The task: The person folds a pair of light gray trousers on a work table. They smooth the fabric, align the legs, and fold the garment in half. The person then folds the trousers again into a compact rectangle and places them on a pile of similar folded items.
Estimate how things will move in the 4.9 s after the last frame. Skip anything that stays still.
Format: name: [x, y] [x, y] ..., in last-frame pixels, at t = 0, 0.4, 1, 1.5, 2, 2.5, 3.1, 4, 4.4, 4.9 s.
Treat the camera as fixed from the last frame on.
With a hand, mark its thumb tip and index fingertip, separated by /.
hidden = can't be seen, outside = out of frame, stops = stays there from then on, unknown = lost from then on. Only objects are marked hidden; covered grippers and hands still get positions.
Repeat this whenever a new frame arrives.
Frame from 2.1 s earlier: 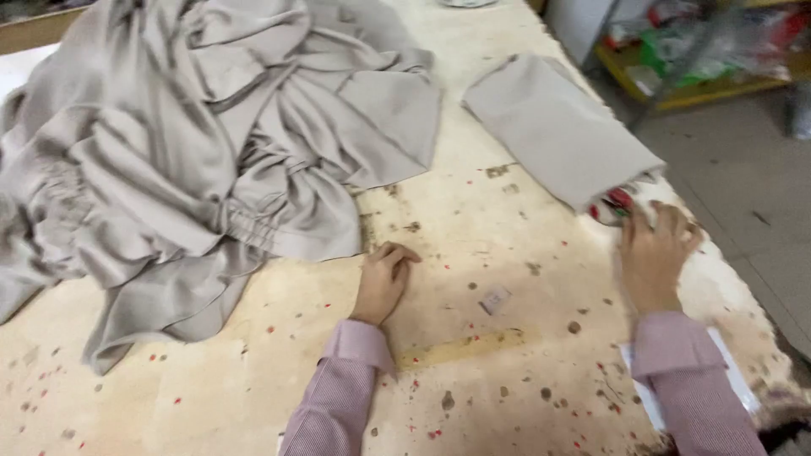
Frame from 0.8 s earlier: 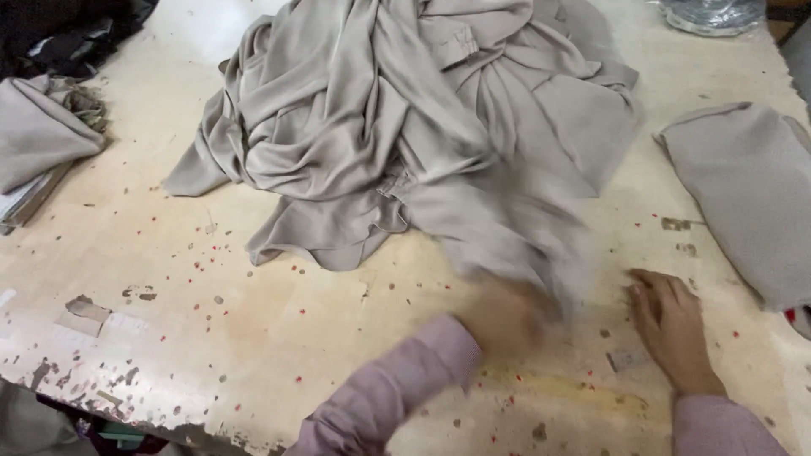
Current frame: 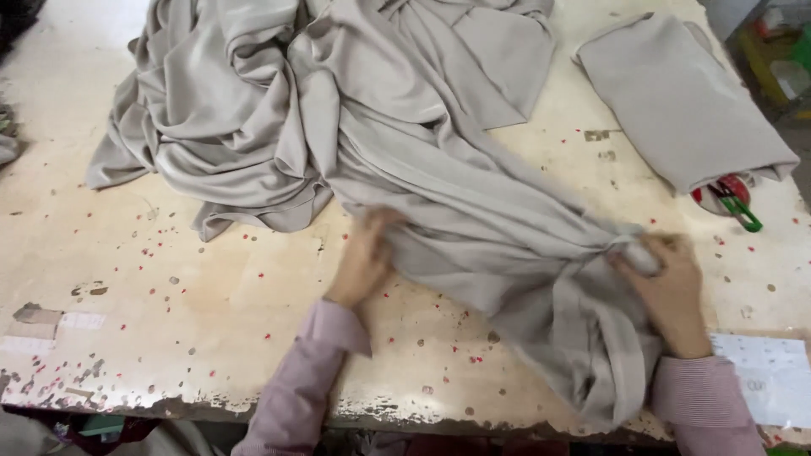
light gray trousers with elastic waistband: [488, 222] [458, 219] [457, 200] [527, 187] [498, 213] [475, 251] [497, 265] [504, 255] [491, 252] [480, 277]
left hand: [386, 256]/[403, 221] [353, 207]/[366, 172] [452, 431]/[490, 375] [381, 200]/[344, 166] [225, 316]/[220, 308] [295, 336]/[299, 318] [284, 315]/[289, 311] [405, 295]/[392, 266] [377, 243]/[369, 214] [350, 318]/[339, 282]
right hand: [605, 260]/[612, 244] [538, 363]/[532, 329] [608, 77]/[653, 37] [629, 308]/[670, 270] unknown

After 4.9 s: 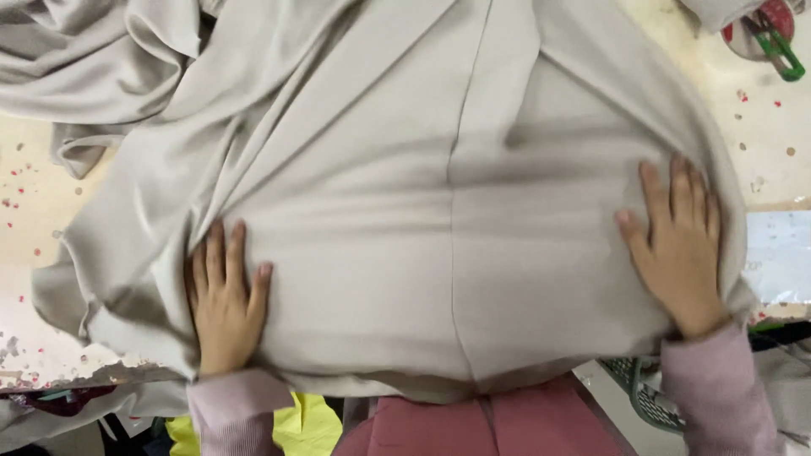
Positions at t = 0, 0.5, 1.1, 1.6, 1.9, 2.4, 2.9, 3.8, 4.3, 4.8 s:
light gray trousers with elastic waistband: [424, 203] [410, 200] [415, 187] [409, 189] [389, 236] [387, 231] [390, 190] [378, 194] [373, 192] [382, 188]
left hand: [266, 268]/[240, 224] [405, 173]/[400, 142] [286, 61]/[275, 44] [88, 10]/[106, 53] [238, 207]/[228, 210] [221, 74]/[242, 79] [379, 187]/[358, 131] [218, 185]/[164, 171] [46, 76]/[36, 86] [211, 96]/[118, 50]
right hand: [624, 214]/[646, 160] [456, 166]/[461, 112] outside outside [659, 149]/[666, 140] [619, 7]/[605, 4] [418, 192]/[420, 125] [632, 94]/[669, 83] unknown

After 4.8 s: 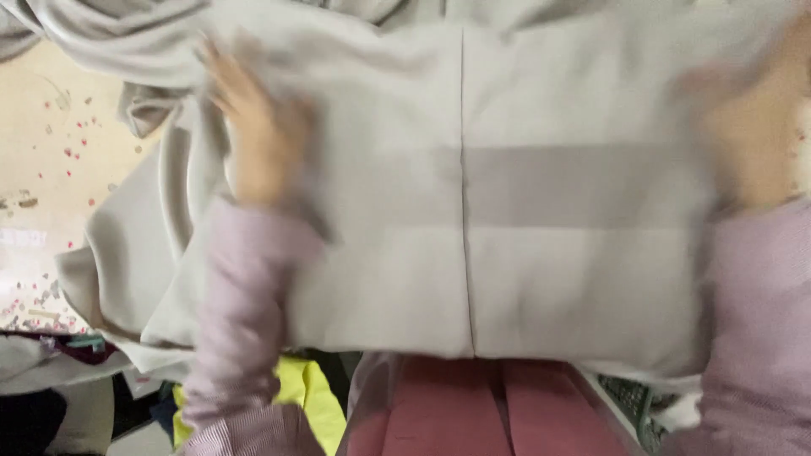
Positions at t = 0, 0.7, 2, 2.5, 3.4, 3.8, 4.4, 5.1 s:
light gray trousers with elastic waistband: [450, 196] [448, 192] [467, 186] [462, 171] [446, 238] [449, 243] [453, 231] [457, 204]
left hand: [304, 92]/[237, 43] [293, 139]/[273, 101] [384, 100]/[372, 61] [287, 32]/[288, 33] [430, 201]/[417, 152] [386, 181]/[375, 155] [441, 75]/[445, 72] [451, 50]/[461, 2]
right hand: [699, 73]/outside [644, 111]/[669, 66] [568, 87]/[566, 42] [703, 17]/[711, 12] [482, 205]/[488, 151] [540, 173]/[552, 139] [460, 95]/[467, 53] [472, 62]/[476, 47]

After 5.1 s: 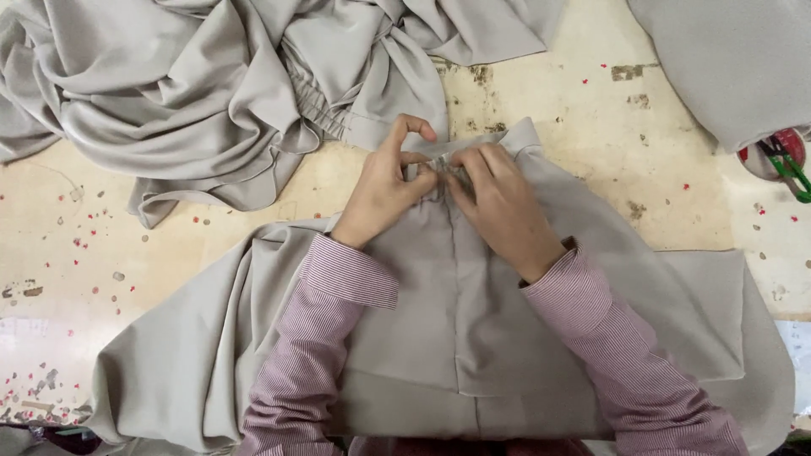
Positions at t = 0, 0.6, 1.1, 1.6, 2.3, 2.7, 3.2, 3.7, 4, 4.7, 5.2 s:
light gray trousers with elastic waistband: [444, 317] [438, 322] [420, 322] [419, 329] [431, 321] [431, 326] [443, 329] [445, 325] [444, 324] [467, 368] [431, 370]
left hand: [430, 174]/[436, 136] [445, 160]/[451, 172] [445, 167]/[446, 172] [463, 187]/[456, 194] [449, 171]/[442, 172] [448, 169]/[426, 149] [487, 383]/[480, 330] [490, 386]/[488, 333] [489, 387]/[487, 333] [421, 279]/[404, 270] [358, 211]/[365, 280]
right hand: [451, 177]/[453, 166] [445, 177]/[444, 175] [433, 190]/[438, 187] [454, 265]/[454, 256] [431, 298]/[432, 296] [446, 332]/[450, 330] [454, 303]/[452, 300] [434, 167]/[433, 165] [445, 141]/[444, 141] [553, 283]/[550, 252] [608, 240]/[587, 228]

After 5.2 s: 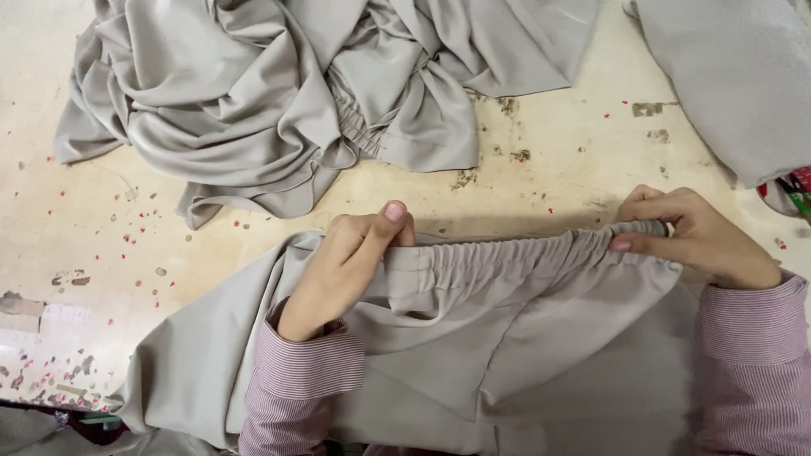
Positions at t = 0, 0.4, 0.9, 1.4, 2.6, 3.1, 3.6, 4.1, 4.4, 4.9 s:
light gray trousers with elastic waistband: [450, 355] [480, 360] [506, 354] [506, 356] [486, 344] [482, 354] [468, 339] [480, 336] [475, 335] [469, 335]
green thread snips: [797, 200] [797, 200] [797, 200] [797, 200] outside [562, 237] [557, 292] [513, 311] [561, 264] [515, 275]
left hand: [400, 201]/[399, 265] [516, 303]/[517, 281] [464, 264]/[439, 264] [457, 264]/[442, 262] [535, 207]/[524, 188] [527, 277]/[514, 259] [498, 295]/[487, 286] [500, 290]/[499, 284] [496, 292]/[492, 284] [489, 283]/[482, 277]
right hand: [617, 252]/[598, 240] [545, 312]/[570, 302] [633, 310]/[604, 248] [644, 279]/[620, 243] outside [510, 249]/[519, 242] [510, 276]/[506, 262] [514, 282]/[500, 279] [524, 251]/[526, 255] [506, 279]/[512, 270]

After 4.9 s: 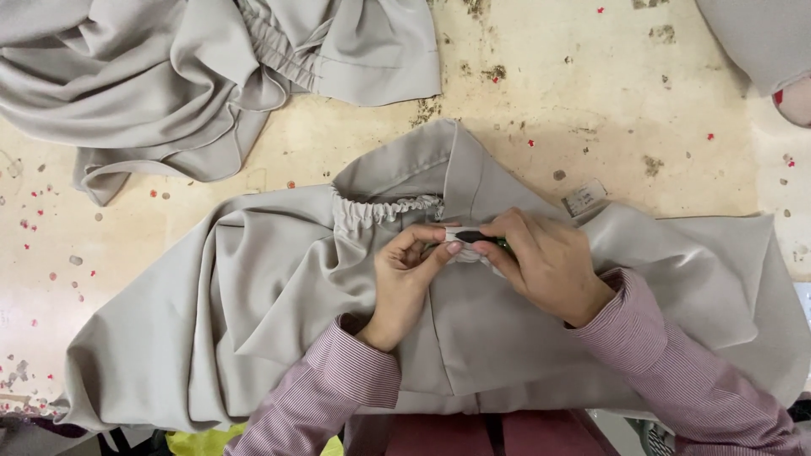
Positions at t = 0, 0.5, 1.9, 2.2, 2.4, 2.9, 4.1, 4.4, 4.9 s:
light gray trousers with elastic waistband: [437, 307] [456, 309] [445, 356] [460, 279] [454, 273] [444, 250] [436, 252] stops
green thread snips: [485, 239] outside outside outside outside hidden hidden hidden hidden
left hand: [458, 244]/[450, 237] [484, 272]/[486, 254] [329, 268]/[315, 247] [179, 30]/outside [321, 272]/[297, 226] [385, 367]/[383, 356] [332, 311]/[321, 277] [353, 320]/[326, 284] [360, 314]/[335, 308]
right hand: [476, 239]/[483, 227] [772, 119]/[797, 118] [606, 222]/[603, 213] unknown

